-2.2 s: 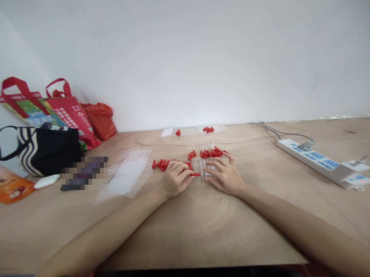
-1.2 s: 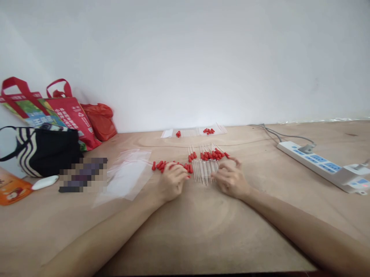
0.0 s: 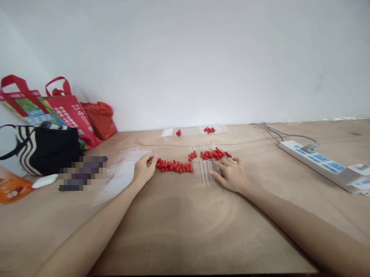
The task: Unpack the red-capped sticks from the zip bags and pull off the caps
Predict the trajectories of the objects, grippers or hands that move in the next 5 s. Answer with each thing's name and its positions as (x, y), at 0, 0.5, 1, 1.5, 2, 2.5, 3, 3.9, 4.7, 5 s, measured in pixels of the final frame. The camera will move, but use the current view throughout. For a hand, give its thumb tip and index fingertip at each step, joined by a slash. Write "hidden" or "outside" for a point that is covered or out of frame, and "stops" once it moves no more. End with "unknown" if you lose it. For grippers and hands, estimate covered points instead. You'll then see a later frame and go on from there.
red rubber cap: (190, 158) (190, 158) (192, 155) (186, 161) (194, 177) (194, 181) (194, 181) (158, 161) hidden hidden
clear glass dropper tube: (189, 150) (189, 150) (191, 149) (195, 157) (201, 177) (202, 181) (202, 181) (219, 173) hidden hidden
left hand: (157, 157)/(157, 159) (175, 156)/(174, 157) (192, 156)/(186, 158) (184, 163)/(184, 163) (194, 179)/(193, 178) (192, 181)/(191, 184) (187, 179)/(188, 184) (161, 162)/(158, 161) (176, 155)/(174, 155) (193, 147)/(190, 145)
right hand: (212, 172)/(213, 163) (218, 165)/(216, 161) (220, 164)/(218, 161) (216, 169)/(215, 157) (207, 178)/(203, 175) (209, 181)/(207, 180) (214, 180)/(212, 180) (221, 167)/(216, 166) (218, 168)/(218, 166) (222, 179)/(220, 161)

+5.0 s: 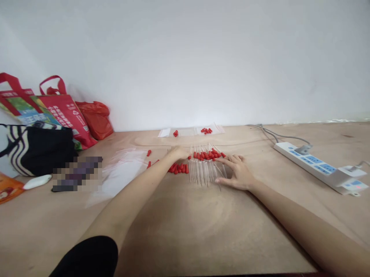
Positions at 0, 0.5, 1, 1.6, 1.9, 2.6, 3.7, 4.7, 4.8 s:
red rubber cap: (189, 158) (187, 156) (183, 166) (191, 179) (191, 184) (178, 173) (157, 157) (151, 160) hidden
clear glass dropper tube: (191, 150) (187, 148) (192, 154) (200, 177) (200, 183) (224, 162) (225, 174) (225, 174) hidden
red rubber cap: (223, 155) (223, 155) (229, 153) (230, 153) (230, 153) (230, 153) (230, 153) (223, 153) (214, 160)
clear glass dropper tube: hidden hidden hidden (221, 148) (221, 148) (221, 148) (222, 149) (213, 151) (200, 160)
left hand: (190, 148)/(187, 146) (186, 153)/(183, 156) (183, 168)/(183, 170) (192, 181)/(191, 180) (193, 184)/(191, 184) (179, 176)/(184, 172) (158, 160)/(156, 157) (154, 157)/(154, 155) (165, 164)/(164, 156)
right hand: (217, 180)/(215, 162) (217, 187)/(213, 162) (219, 160)/(215, 155) (206, 178)/(203, 174) (206, 183)/(204, 182) (228, 165)/(227, 165) (231, 154)/(235, 151) (228, 156)/(226, 155) (220, 162)/(218, 161)

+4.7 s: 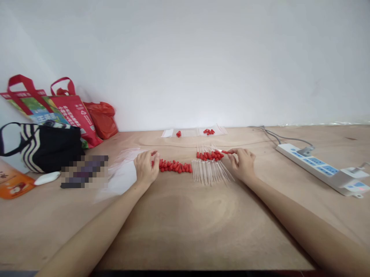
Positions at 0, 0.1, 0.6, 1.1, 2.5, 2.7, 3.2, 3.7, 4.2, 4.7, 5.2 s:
red rubber cap: (226, 152) (217, 160) (202, 178) (210, 176) (226, 166) stops
clear glass dropper tube: (217, 150) (205, 159) (196, 179) (194, 179) (195, 170) hidden hidden hidden hidden hidden hidden
red rubber cap: hidden hidden hidden hidden hidden (222, 150) (225, 150) (220, 157) (198, 175) (198, 182) (218, 159)
clear glass dropper tube: hidden hidden hidden hidden hidden (216, 148) (218, 147) (210, 152) (189, 175) (192, 182) (185, 168)
left hand: (159, 156)/(159, 153) (169, 162)/(169, 155) (194, 179)/(194, 179) (187, 179)/(187, 181) (194, 173)/(198, 171) (190, 170)/(193, 166) (184, 169)/(186, 167) (171, 164)/(173, 163) (190, 176)/(192, 174) (189, 180)/(190, 182) (177, 170)/(180, 169)
right hand: (231, 156)/(229, 155) (223, 162)/(221, 161) (204, 180)/(203, 178) (217, 174)/(216, 177) (221, 153)/(223, 154) (216, 152)/(218, 152) (222, 149)/(222, 152) (219, 161)/(216, 160) (202, 178)/(199, 175) (202, 182)/(202, 183) (221, 164)/(220, 163)

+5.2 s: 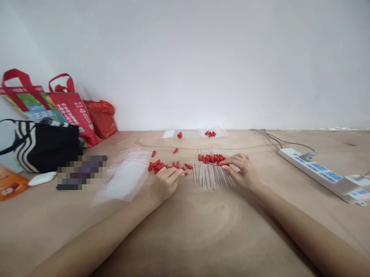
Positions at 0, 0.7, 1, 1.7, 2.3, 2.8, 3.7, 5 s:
red rubber cap: (221, 164) (231, 165) (230, 170) (231, 170) hidden hidden hidden hidden
clear glass dropper tube: (187, 172) (195, 170) (194, 176) hidden hidden hidden hidden hidden
red rubber cap: hidden hidden hidden (223, 159) (219, 160) (211, 168) (203, 186) (227, 171)
clear glass dropper tube: hidden hidden hidden hidden (211, 155) (199, 163) (196, 186) (191, 178)
left hand: (179, 174)/(181, 173) (194, 173)/(197, 173) (191, 178)/(194, 170) (181, 168)/(185, 166) (182, 173)/(185, 168) (186, 174)/(189, 161) (193, 182)/(191, 184) (195, 189)/(195, 174)
right hand: (225, 168)/(223, 167) (232, 164)/(234, 169) (229, 165)/(231, 173) (231, 160)/(231, 165) (213, 158)/(216, 160) (214, 170)/(212, 169) (208, 186)/(204, 187) (224, 159)/(226, 160)

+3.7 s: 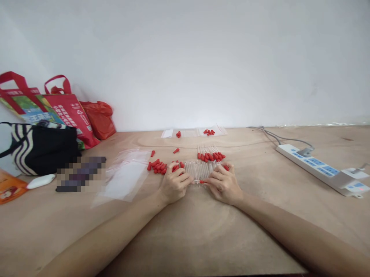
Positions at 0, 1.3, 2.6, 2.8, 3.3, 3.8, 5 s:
red rubber cap: (203, 182) (227, 167) hidden hidden hidden hidden hidden
clear glass dropper tube: (196, 182) (190, 175) hidden hidden hidden hidden hidden
red rubber cap: hidden (228, 156) (202, 179) (202, 182) (221, 160) (228, 164) hidden
clear glass dropper tube: hidden hidden (196, 179) (195, 182) (184, 165) (186, 173) hidden
left hand: (193, 179)/(191, 181) (195, 186)/(195, 171) (196, 178)/(194, 180) (196, 180)/(193, 182) (179, 172)/(186, 165) (185, 171)/(190, 166) (183, 172)/(188, 170)
right hand: (208, 183)/(204, 183) (223, 156)/(225, 157) (202, 182)/(201, 177) (205, 183)/(203, 184) (226, 163)/(220, 159) (228, 163)/(229, 164) (223, 154)/(221, 155)

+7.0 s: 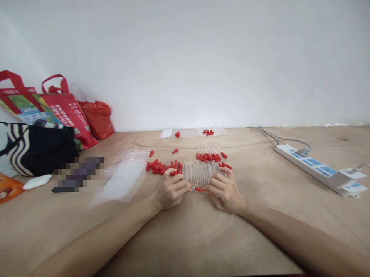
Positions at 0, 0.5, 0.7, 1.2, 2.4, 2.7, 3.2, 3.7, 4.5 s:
red rubber cap: (199, 189) (221, 168) (232, 156) (231, 163) (233, 167) (233, 167) (233, 167) hidden hidden
clear glass dropper tube: (193, 189) (177, 173) (179, 166) (184, 173) hidden hidden hidden hidden hidden
red rubber cap: (224, 155) (224, 155) (224, 155) (224, 155) (224, 153) (213, 165) (202, 182) (221, 173) (231, 162)
clear glass dropper tube: (219, 149) (219, 149) (219, 149) (219, 149) (219, 149) (201, 161) (195, 182) (179, 180) (187, 170)
left hand: (191, 187)/(191, 189) (171, 177)/(177, 171) (172, 173)/(181, 164) (184, 175)/(189, 170) (184, 177)/(189, 171) (186, 176)/(190, 165) (193, 180)/(193, 180) (177, 177)/(180, 178) (185, 171)/(189, 167)
right hand: (208, 190)/(205, 192) (227, 172)/(222, 167) (235, 160)/(232, 155) (231, 164)/(233, 164) (224, 153)/(226, 157) (216, 168)/(216, 168) (203, 184)/(201, 179) (221, 173)/(218, 173) (231, 162)/(234, 163)

